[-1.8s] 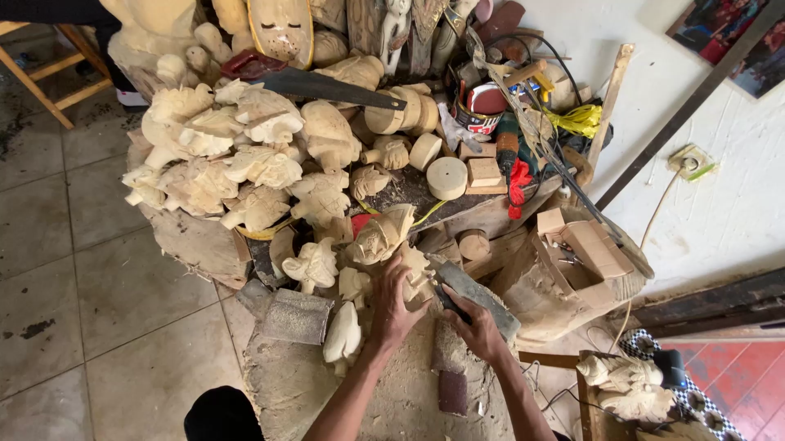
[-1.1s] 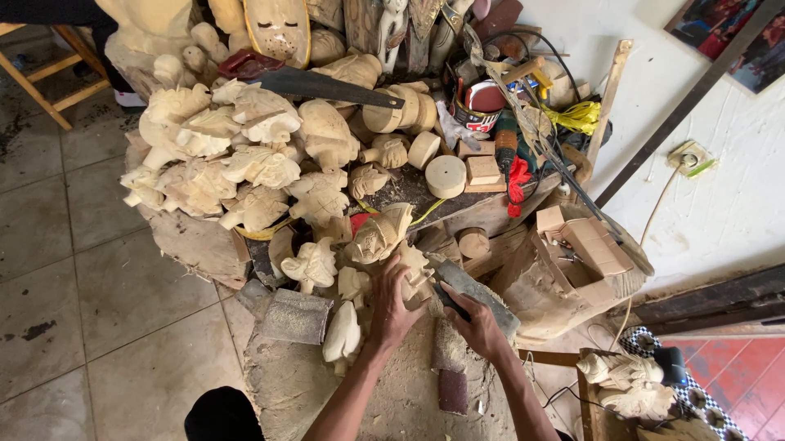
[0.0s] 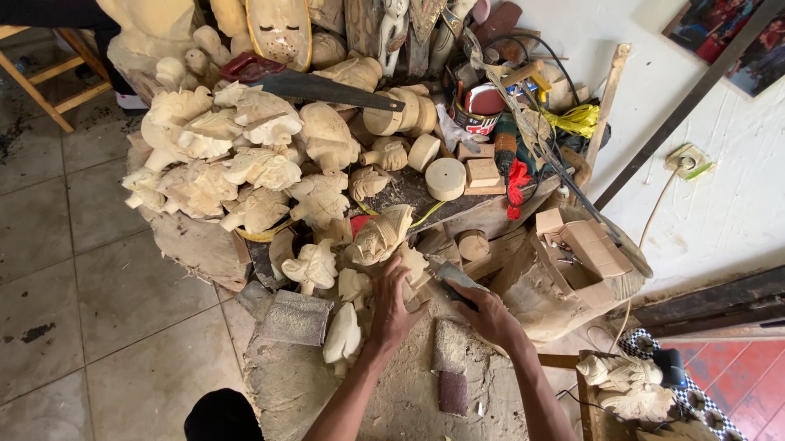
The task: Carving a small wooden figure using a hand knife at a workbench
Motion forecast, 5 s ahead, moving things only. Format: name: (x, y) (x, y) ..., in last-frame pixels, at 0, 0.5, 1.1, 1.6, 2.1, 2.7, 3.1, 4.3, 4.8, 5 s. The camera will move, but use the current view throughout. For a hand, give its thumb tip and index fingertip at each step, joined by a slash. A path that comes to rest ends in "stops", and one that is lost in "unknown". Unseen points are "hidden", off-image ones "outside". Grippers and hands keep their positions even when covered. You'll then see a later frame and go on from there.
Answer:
right hand: (451, 303)/(445, 279) (447, 306)/(439, 283) (443, 313)/(435, 294) (446, 313)/(435, 291) (452, 307)/(445, 284) (447, 308)/(440, 284) (445, 306)/(439, 283) (444, 313)/(435, 291) stops

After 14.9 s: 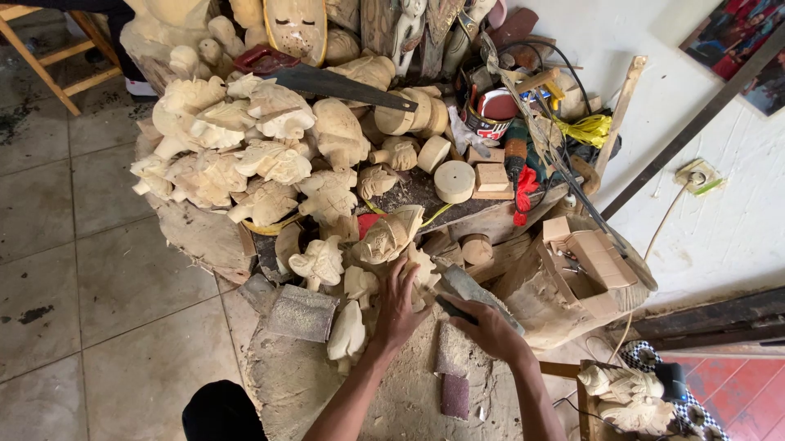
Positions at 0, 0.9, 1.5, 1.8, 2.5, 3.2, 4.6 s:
small pale wooden figure: (423, 271) (421, 271) (422, 271) (421, 271) (421, 272) (427, 318) (417, 290)
black-handled carving knife: (451, 307) (456, 297) (460, 300) (461, 297) (452, 309) (476, 293) (455, 311)
left hand: (435, 296)/(418, 264) (431, 304)/(418, 266) (433, 304)/(417, 265) (433, 304)/(417, 264) (439, 301)/(416, 261) (430, 346)/(435, 293) (418, 307)/(411, 279)
right hand: (450, 319)/(440, 290) (456, 310)/(453, 288) (458, 314)/(454, 290) (455, 307)/(453, 281) (450, 319)/(443, 290) (470, 305)/(471, 281) (446, 316)/(449, 291)

